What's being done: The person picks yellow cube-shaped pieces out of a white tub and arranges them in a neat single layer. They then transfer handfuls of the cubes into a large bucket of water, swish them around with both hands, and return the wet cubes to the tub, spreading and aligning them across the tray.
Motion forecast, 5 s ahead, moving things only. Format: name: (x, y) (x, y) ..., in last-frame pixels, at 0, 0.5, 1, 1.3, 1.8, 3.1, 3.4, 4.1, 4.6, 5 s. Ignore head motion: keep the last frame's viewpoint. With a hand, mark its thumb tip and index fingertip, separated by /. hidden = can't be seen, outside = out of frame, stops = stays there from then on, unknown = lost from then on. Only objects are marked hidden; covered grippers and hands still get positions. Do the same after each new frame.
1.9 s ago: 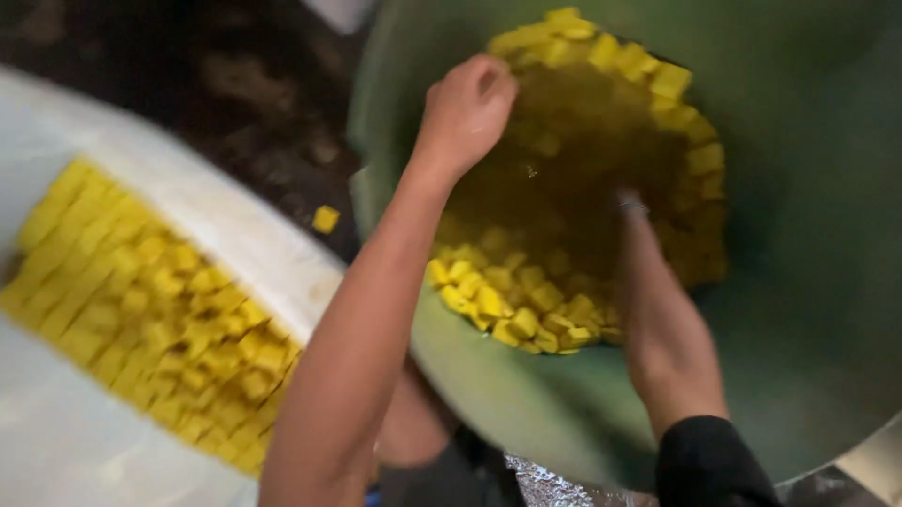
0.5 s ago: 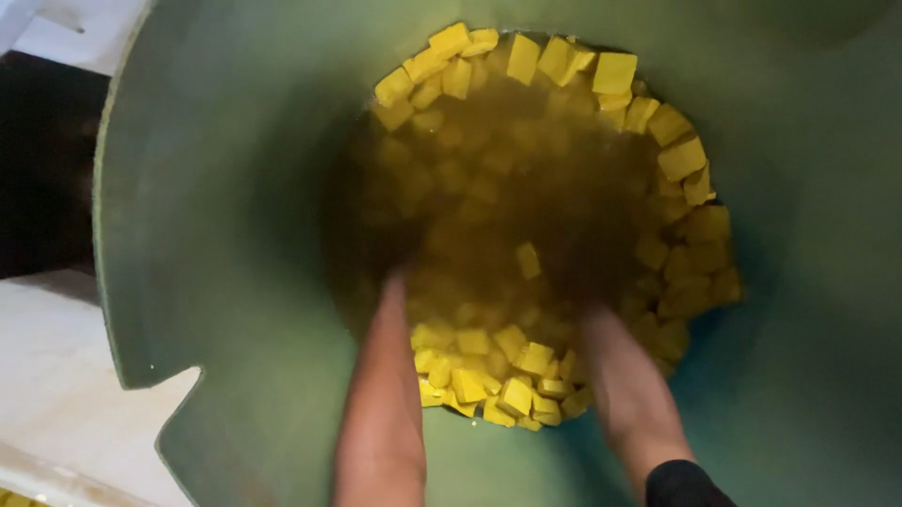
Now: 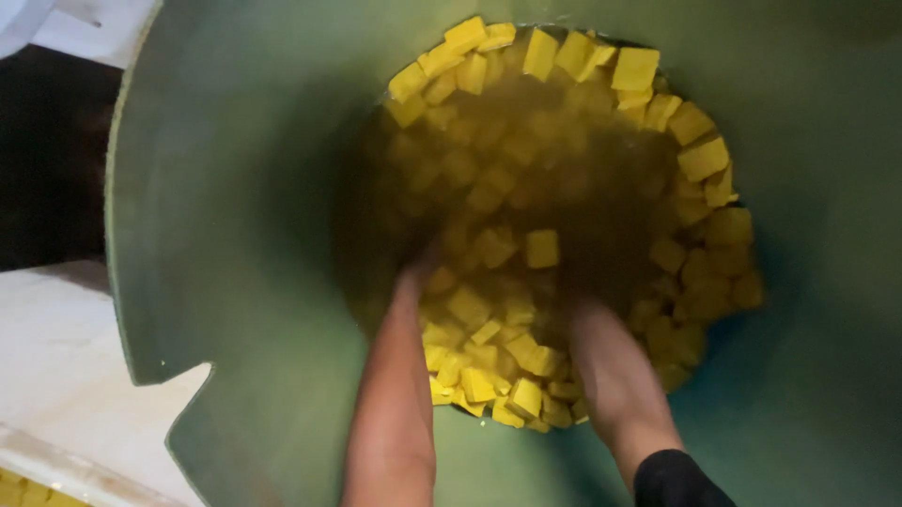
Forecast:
handful of yellow cubes: hidden (488, 284) (487, 301) (495, 289) (448, 215) (140, 489) (140, 489) hidden hidden hidden
left hand: (458, 218)/(453, 229) (463, 222)/(464, 238) (472, 220)/(484, 241) (486, 212)/(499, 233) (368, 133)/(416, 121) (98, 462)/(94, 440) (88, 383)/(65, 370) (435, 248)/(417, 245) (408, 281)/(392, 280) (419, 272)/(407, 273)
right hand: (553, 207)/(534, 205) (545, 206)/(524, 204) (523, 222)/(500, 220) (513, 198)/(483, 203) (446, 84)/(374, 109) outside (318, 102)/(312, 111) (548, 225)/(535, 222) (545, 247)/(532, 245) (552, 241)/(536, 240)

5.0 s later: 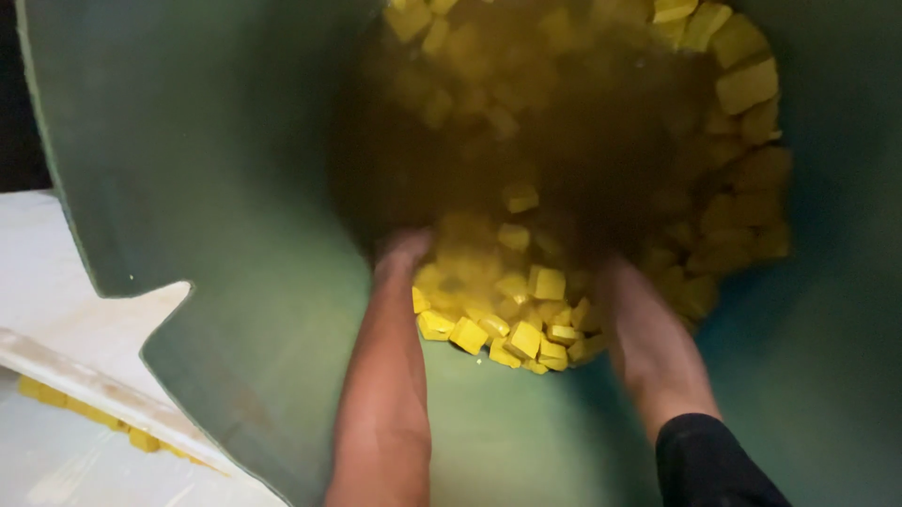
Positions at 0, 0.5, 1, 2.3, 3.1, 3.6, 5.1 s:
handful of yellow cubes: hidden (493, 266) (497, 267) outside (163, 398) (163, 398) hidden
left hand: (430, 202)/(418, 204) (447, 196)/(431, 181) (456, 207)/(441, 213) outside (36, 455)/(67, 435) (413, 90)/(394, 74) (445, 78)/(438, 74)
right hand: (573, 175)/(556, 173) (578, 171)/(560, 170) (563, 170)/(542, 169) outside outside/(6, 307) outside (574, 147)/(558, 148)

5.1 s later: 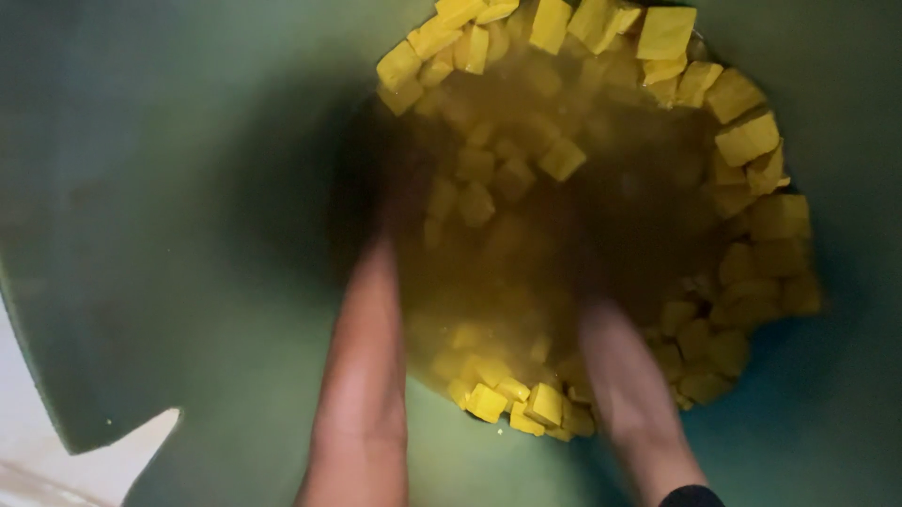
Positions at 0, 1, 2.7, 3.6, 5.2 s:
handful of yellow cubes: (486, 183) (481, 207) outside outside outside
left hand: (441, 145)/(433, 139) (456, 144)/(452, 150) outside/(148, 488) outside outside
right hand: (571, 194)/(556, 195) (540, 135)/(522, 139) (97, 501)/(109, 491) (231, 271)/(233, 265) (117, 193)/(113, 154)

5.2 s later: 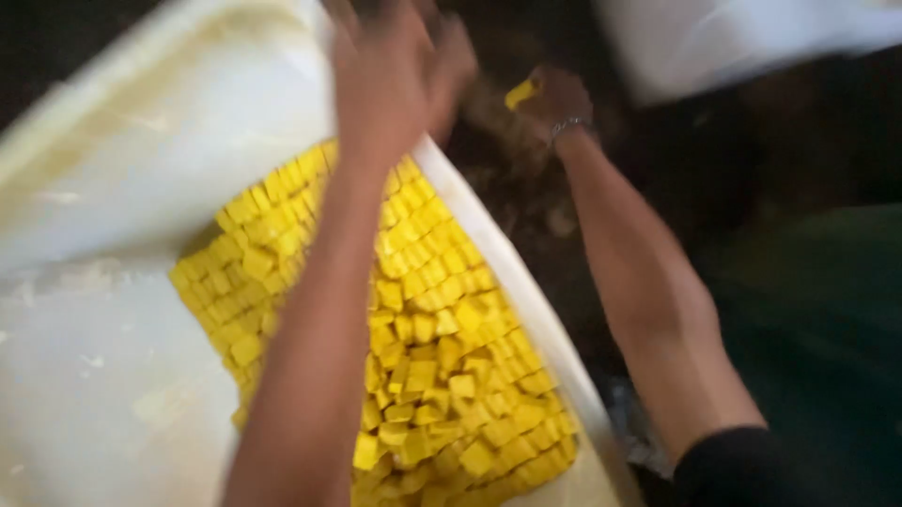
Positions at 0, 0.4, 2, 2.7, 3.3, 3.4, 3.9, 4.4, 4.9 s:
small stack of yellow cubes: hidden hidden (560, 266) (413, 307) (406, 501) outside outside outside (655, 378)
left hand: (454, 37)/(427, 13) (685, 476)/(660, 434) outside outside (169, 472)/(149, 479) (170, 468)/(150, 476) (203, 493)/outside outside outside

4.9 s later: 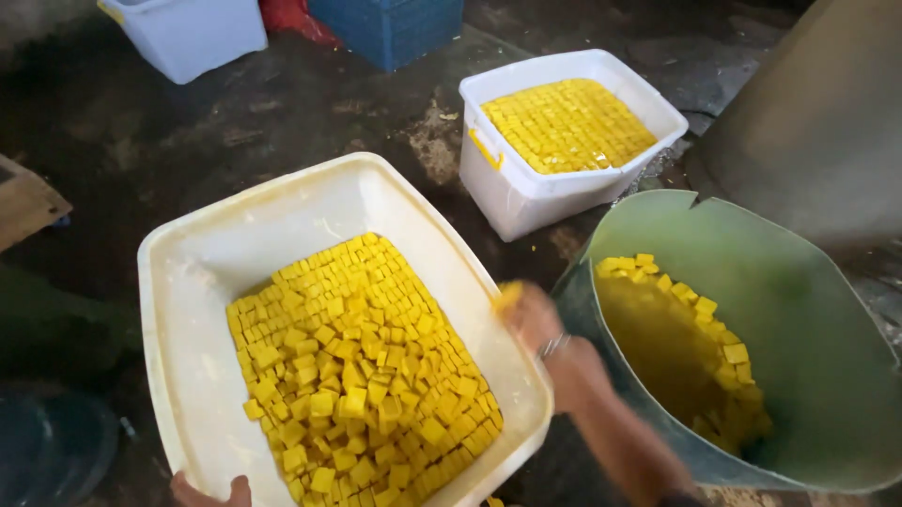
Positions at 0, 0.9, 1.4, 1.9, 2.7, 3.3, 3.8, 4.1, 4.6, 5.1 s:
small stack of yellow cubes: (506, 297) (381, 358) (344, 311) (344, 282) (316, 318) (273, 310) (263, 330) (257, 342) (246, 364) (305, 290)
left hand: (242, 464)/(168, 452) (174, 377)/(140, 398) (165, 386)/(130, 414) (158, 405)/(116, 436) (163, 395)/(128, 422) (178, 379)/(156, 400) (204, 355)/(173, 372) (198, 352)/(161, 366) (183, 368)/(157, 357) (274, 310)/(260, 302)
right hand: (521, 289)/(515, 277) (415, 370)/(412, 366) (374, 330)/(372, 315) (369, 298)/(374, 276) (358, 332)/(345, 320) (316, 321)/(306, 292) (279, 369)/(262, 352) (293, 364)/(285, 355) (287, 388)/(266, 373) (343, 313)/(349, 287)

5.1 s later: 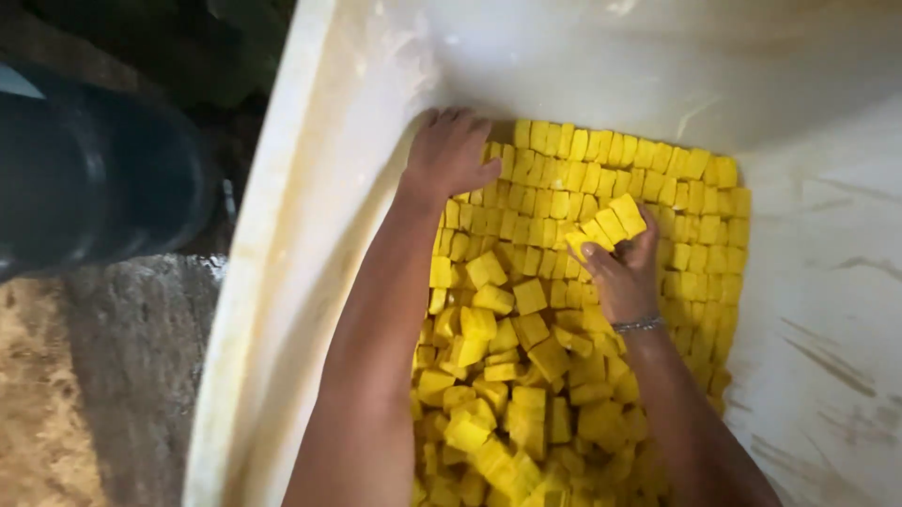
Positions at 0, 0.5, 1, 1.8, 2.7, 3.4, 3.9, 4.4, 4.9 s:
small stack of yellow cubes: (606, 228) (524, 129) (505, 130) (460, 173) (527, 153) (513, 159) hidden hidden hidden
small stack of yellow cubes: hidden hidden hidden hidden hidden (599, 417) (559, 415) (513, 414) (526, 415)
left hand: (497, 159)/(483, 125) (512, 195)/(484, 160) (510, 195)/(474, 172) (507, 202)/(477, 178) (544, 170)/(522, 121) (306, 366)/(246, 292) (285, 444)/(197, 425) (285, 496)/(235, 485) outside
right hand: (586, 243)/(623, 202) (523, 162)/(536, 119) (527, 146)/(528, 112) (495, 160)/(463, 139) (579, 166)/(554, 134) (595, 439)/(599, 416) outside (521, 426)/(533, 402) (519, 414)/(531, 399)

